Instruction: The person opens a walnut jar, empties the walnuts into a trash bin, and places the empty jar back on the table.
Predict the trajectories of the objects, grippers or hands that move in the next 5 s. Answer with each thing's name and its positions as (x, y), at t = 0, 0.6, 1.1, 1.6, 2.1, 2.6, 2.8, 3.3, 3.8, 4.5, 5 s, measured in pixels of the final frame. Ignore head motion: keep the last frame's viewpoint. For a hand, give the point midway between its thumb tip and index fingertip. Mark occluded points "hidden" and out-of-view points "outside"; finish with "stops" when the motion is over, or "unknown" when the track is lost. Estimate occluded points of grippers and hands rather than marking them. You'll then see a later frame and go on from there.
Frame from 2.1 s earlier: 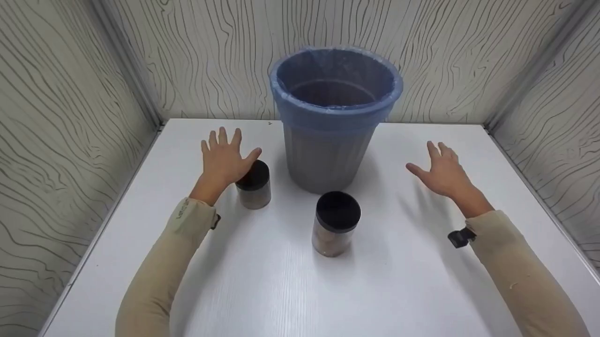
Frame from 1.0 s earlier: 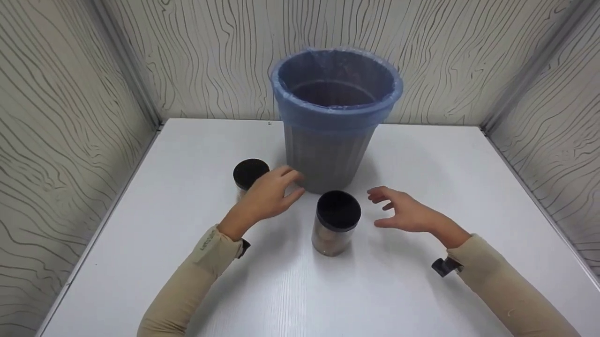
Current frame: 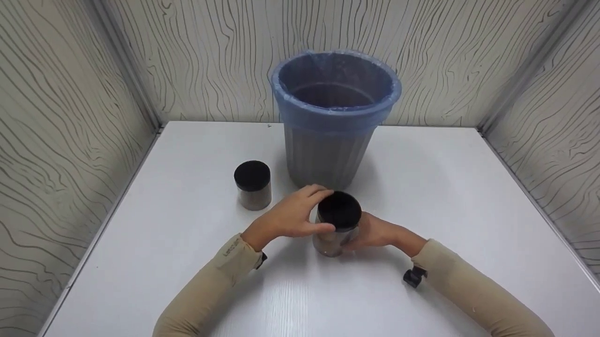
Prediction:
tall clear plastic jar: (335, 230) (338, 231) (343, 226) (350, 224) (353, 223) (353, 224) (355, 222) (356, 222) (352, 214) (354, 213) (358, 220)
black round jar lid: (339, 210) (338, 208) (333, 206) (329, 206) (333, 205) (332, 205) (333, 203) (336, 203) (332, 197) (334, 196) (338, 205)
bunch of brown walnuts: (331, 241) (338, 240) (350, 230) (356, 227) (360, 226) (359, 225) (360, 223) (361, 224) (356, 218) (357, 218) (364, 222)
left hand: (341, 217) (339, 216) (339, 215) (347, 215) (354, 219) (355, 217) (356, 215) (359, 215) (353, 203) (352, 197) (356, 215)
right hand: (345, 237) (344, 238) (350, 233) (356, 232) (361, 231) (357, 235) (357, 235) (359, 235) (356, 228) (358, 227) (362, 230)

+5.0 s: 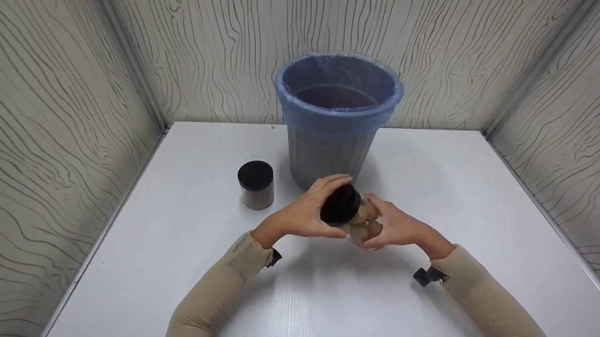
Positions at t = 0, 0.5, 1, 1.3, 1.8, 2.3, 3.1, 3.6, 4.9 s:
tall clear plastic jar: (359, 220) (357, 219) (357, 214) (357, 213) (359, 216) (362, 224) (358, 220) (357, 212) (360, 202)
black round jar lid: (339, 205) (338, 205) (337, 200) (338, 199) (338, 204) (340, 207) (338, 207) (335, 201) (309, 201)
bunch of brown walnuts: (366, 223) (364, 222) (364, 219) (363, 218) (364, 221) (368, 229) (365, 225) (363, 218) (370, 208)
left hand: (357, 215) (358, 214) (356, 208) (356, 205) (353, 201) (356, 218) (358, 217) (353, 209) (326, 209)
right hand: (364, 230) (361, 230) (361, 229) (360, 228) (362, 230) (366, 237) (363, 233) (362, 228) (372, 217)

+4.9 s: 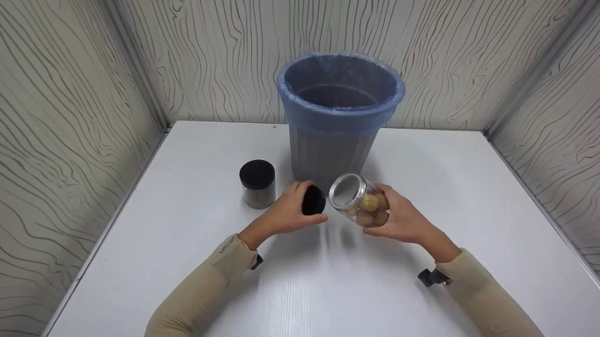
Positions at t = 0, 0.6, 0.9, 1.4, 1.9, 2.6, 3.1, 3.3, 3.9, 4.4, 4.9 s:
tall clear plastic jar: (361, 201) (361, 200) (360, 200) (359, 199) (359, 198) (361, 198) (363, 198) (364, 198) (366, 196) (379, 183) (400, 161)
black round jar lid: (310, 200) (299, 206) (298, 209) stops
bunch of brown walnuts: (371, 208) (372, 207) (370, 207) (370, 206) (370, 205) (372, 204) (374, 204) (374, 204) (378, 203) (389, 191) (408, 169)
left hand: (327, 208) (316, 214) (316, 216) (313, 217) (313, 218) (313, 182) (287, 131) (288, 115) (296, 89) (297, 93) unknown
right hand: (373, 217) (373, 216) (373, 216) (373, 214) (373, 213) (374, 214) (376, 213) (376, 213) (379, 212) (391, 202) (412, 180)

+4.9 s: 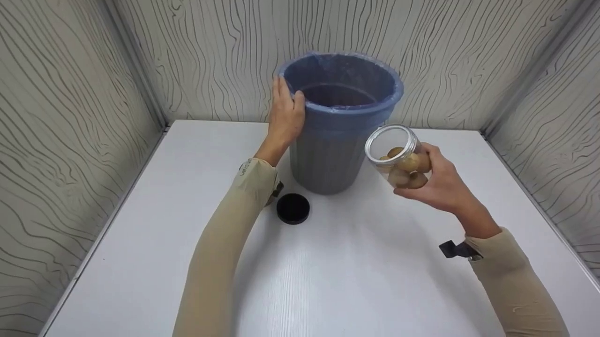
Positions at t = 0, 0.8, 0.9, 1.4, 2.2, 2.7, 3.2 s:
tall clear plastic jar: (398, 159) (419, 112) (421, 108) (422, 85) (412, 72) (409, 72) (405, 73)
bunch of brown walnuts: (407, 168) (429, 124) (430, 120) (430, 97) (420, 81) (414, 79) (411, 78)
right hand: (411, 178) (433, 135) (435, 131) (436, 110) (434, 90) (433, 87) (432, 85)

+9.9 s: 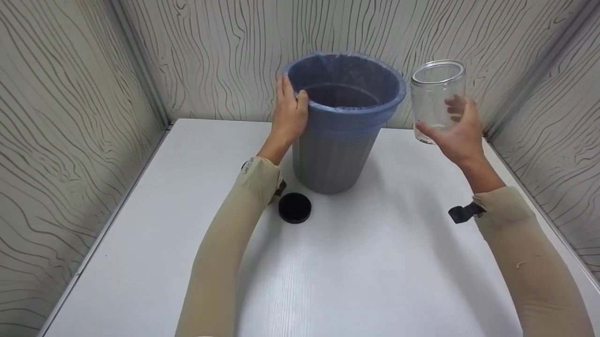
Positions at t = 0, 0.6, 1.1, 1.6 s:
tall clear plastic jar: (438, 101) (436, 123) (425, 140) (416, 154)
right hand: (442, 118) (438, 139) (430, 154) (422, 165)

